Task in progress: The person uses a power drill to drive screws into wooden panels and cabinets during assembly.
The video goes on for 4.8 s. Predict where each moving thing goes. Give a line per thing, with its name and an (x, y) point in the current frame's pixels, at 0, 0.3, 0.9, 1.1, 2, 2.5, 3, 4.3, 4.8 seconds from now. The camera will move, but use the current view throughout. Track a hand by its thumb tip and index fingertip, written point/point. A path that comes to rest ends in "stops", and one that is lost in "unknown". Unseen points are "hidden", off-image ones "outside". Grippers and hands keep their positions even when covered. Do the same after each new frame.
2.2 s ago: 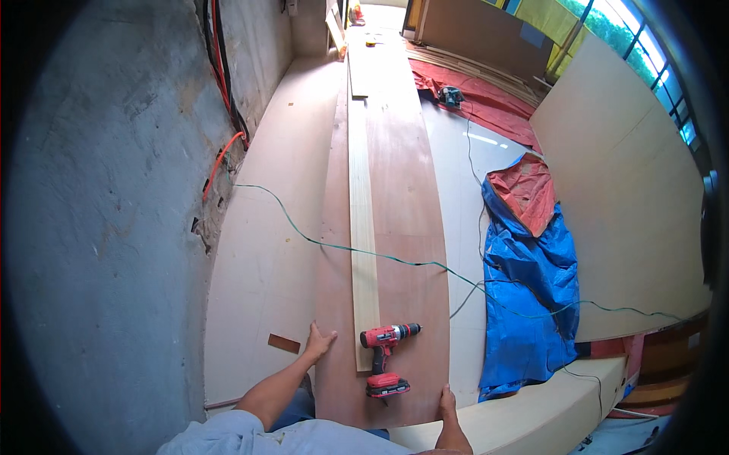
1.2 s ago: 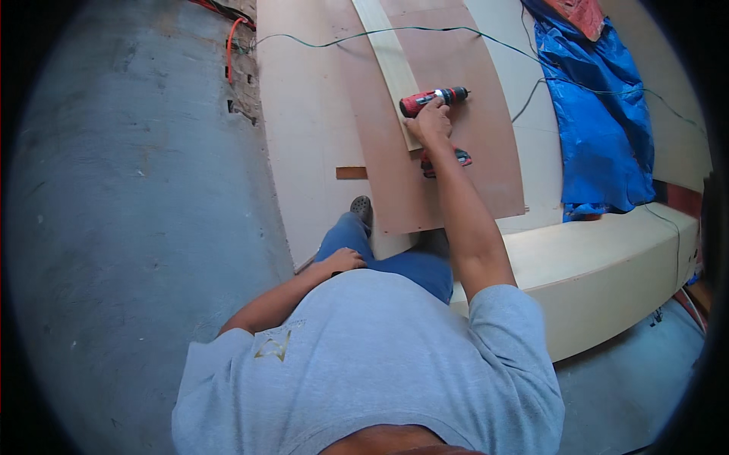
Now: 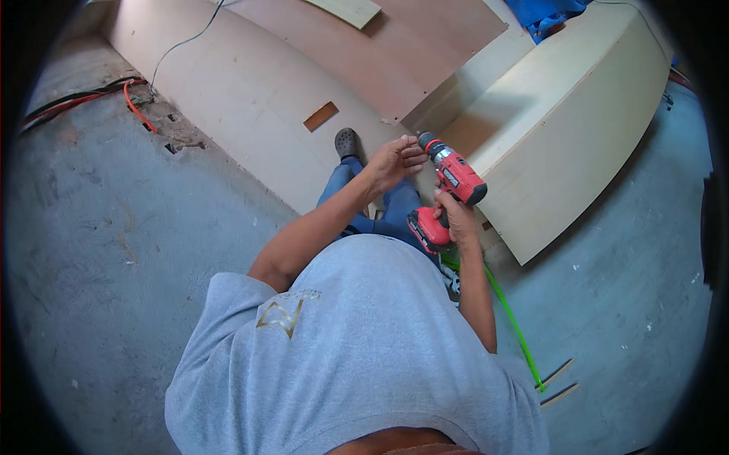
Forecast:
red cordless drill: (451, 185) (445, 172) (436, 159) (439, 157) (416, 140) (415, 138) (429, 157) (470, 135) (472, 133)
black screw: hidden hidden hidden hidden (405, 124) (405, 124) (402, 122) (379, 42) (379, 42)
left hand: (408, 137)/(419, 142) (408, 128)/(414, 129) (410, 130)/(417, 128) (414, 132)/(419, 129) (457, 152)/(443, 148) (458, 153)/(445, 149) (403, 120)/(410, 112) (432, 104)/(437, 105) (432, 113)/(436, 111)
right hand: (437, 191)/(437, 184) (428, 180)/(428, 172) (426, 173)/(427, 170) (430, 173)/(431, 169) (423, 169)/(439, 157) (424, 174)/(439, 159) (426, 179)/(428, 177) (457, 152)/(458, 147) (460, 155)/(461, 150)

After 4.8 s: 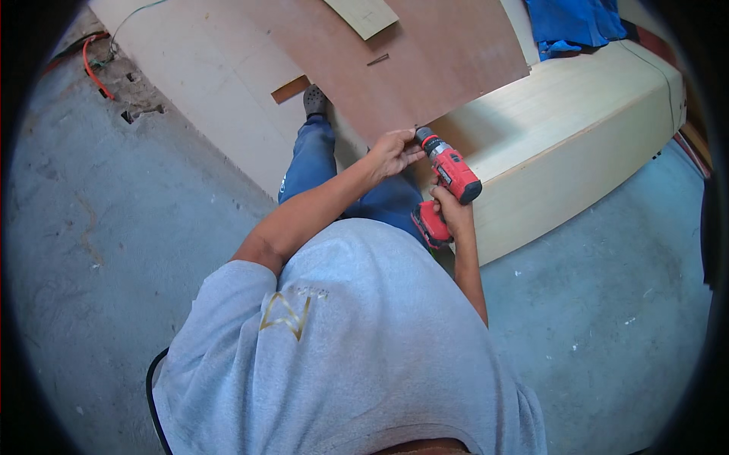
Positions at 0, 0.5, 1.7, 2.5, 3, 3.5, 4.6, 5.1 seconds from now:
red cordless drill: (451, 180) (444, 181) (442, 157) (460, 181) (508, 166) (505, 145) (507, 137) (512, 141)
left hand: (413, 133)/(418, 131) (429, 133)/(425, 134) (479, 185)/(464, 180) (422, 136)/(427, 131) (380, 49)/(376, 45) (479, 99)/(483, 103) (552, 152)/(534, 139) (544, 143)/(538, 128)
right hand: (433, 192)/(434, 184) (430, 189)/(436, 182) (437, 189)/(440, 191) (440, 197)/(444, 189) (485, 170)/(487, 162) (484, 152)/(486, 147) (496, 146)/(501, 142) (501, 151)/(504, 151)

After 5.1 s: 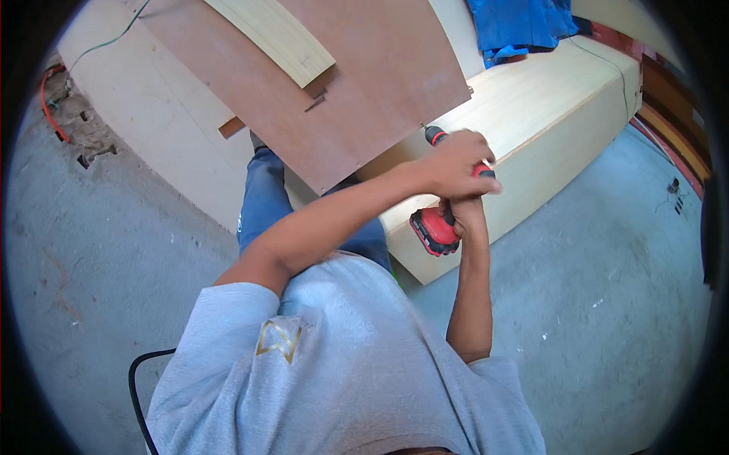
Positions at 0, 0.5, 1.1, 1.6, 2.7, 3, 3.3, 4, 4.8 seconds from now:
red cordless drill: (452, 171) (456, 183) (438, 196) (417, 190) (340, 247) (313, 238) (315, 244) (308, 266) (322, 285)
long pale wood strip: hidden hidden hidden hidden (332, 392) (332, 392) (332, 392) (306, 396) (306, 400)
left hand: (484, 173)/(478, 157) (414, 126)/(419, 123) (318, 69)/(307, 61) (451, 106)/(465, 80) (275, 244)/(283, 237) (214, 250)/(218, 242) (280, 234)/(268, 219) (342, 248)/(325, 265) (358, 274)/(336, 285)
right hand: (442, 180)/(445, 179) (435, 192)/(437, 187) (427, 201)/(422, 190) (407, 200)/(401, 192) (329, 250)/(323, 243) (304, 242)/(298, 236) (300, 246)/(298, 243) (290, 355)/(280, 355) (308, 414)/(302, 408)

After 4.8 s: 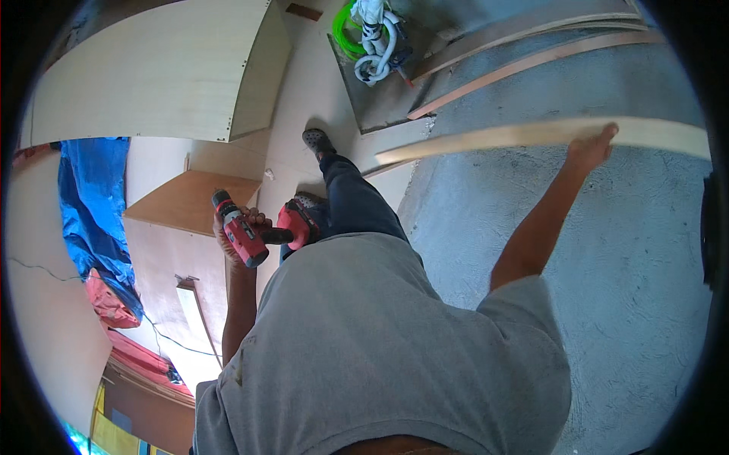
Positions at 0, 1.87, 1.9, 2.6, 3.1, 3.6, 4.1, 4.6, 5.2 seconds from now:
red cordless drill: (245, 237) (286, 253) (287, 253) (279, 136) (248, 135) (227, 144) stops
long pale wood strip: (564, 132) (458, 10) (458, 10) hidden hidden hidden hidden hidden hidden
left hand: (214, 216)/(243, 216) (259, 260)/(271, 246) (259, 258)/(271, 244) (322, 159)/(324, 158) (318, 160)/(322, 160) (223, 183)/(215, 179) (222, 184)/(216, 181) (224, 185)/(217, 182) (220, 156)/(221, 153)
right hand: (608, 125)/(605, 125) (386, 118)/(384, 113) (370, 127)/(367, 122) (288, 139)/(288, 143) (257, 141)/(258, 144) (240, 148)/(234, 153) (238, 148)/(233, 153) (239, 148)/(234, 153) (238, 148)/(238, 148)

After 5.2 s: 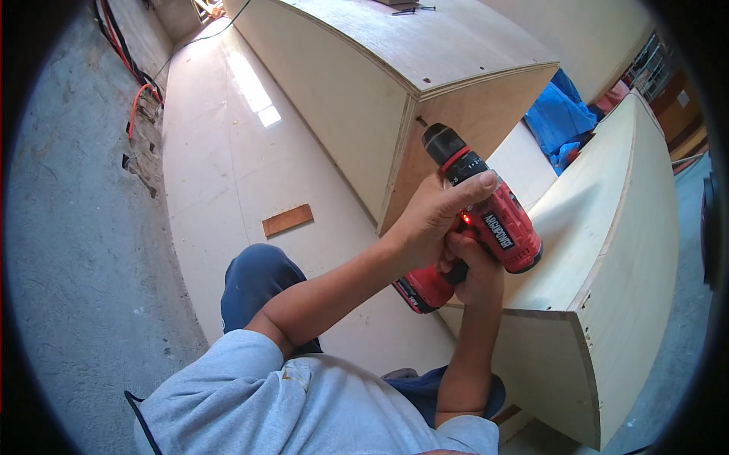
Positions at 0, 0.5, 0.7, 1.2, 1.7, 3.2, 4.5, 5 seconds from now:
red cordless drill: (490, 221) (492, 228) (494, 235) (500, 243) (474, 240) (433, 257) (440, 261) (427, 286)
black screw: (419, 119) (419, 119) (424, 131) (442, 141) hidden hidden hidden hidden
left hand: (493, 178)/(484, 191) (452, 161)/(471, 181) (411, 128)/(441, 127) (425, 125)/(449, 130) (407, 16)/(397, 12) (394, 209)/(402, 212) (394, 190)/(406, 192) (380, 219)/(385, 222)
right hand: (455, 235)/(454, 233) (456, 244)/(456, 234) (461, 251)/(460, 236) (468, 264)/(467, 242) (446, 262)/(445, 247) (412, 263)/(411, 259) (416, 270)/(416, 267) (412, 294)/(408, 288)

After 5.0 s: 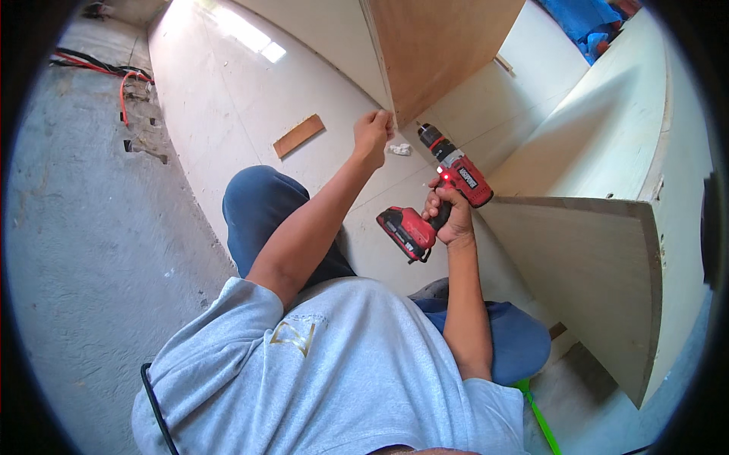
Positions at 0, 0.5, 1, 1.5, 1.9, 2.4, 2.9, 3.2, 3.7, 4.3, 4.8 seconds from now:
red cordless drill: (458, 180) (445, 164) (445, 166) (444, 166) (446, 165) (446, 164) (448, 171) (445, 173) (442, 172) stops
left hand: (394, 112)/(401, 114) (413, 126)/(413, 134) (420, 120)/(421, 125) (418, 122)/(418, 125) (414, 127)/(414, 132) (403, 120)/(405, 124) (398, 126)/(402, 130) (396, 142)/(402, 145) (415, 134)/(414, 138) (413, 129)/(412, 130) (408, 129)/(407, 129)
right hand: (441, 190)/(436, 184) (428, 171)/(422, 167) (430, 171)/(421, 167) (429, 171)/(422, 169) (429, 170)/(424, 170) (430, 171)/(427, 171) (431, 175)/(425, 172) (429, 173)/(423, 171) stops

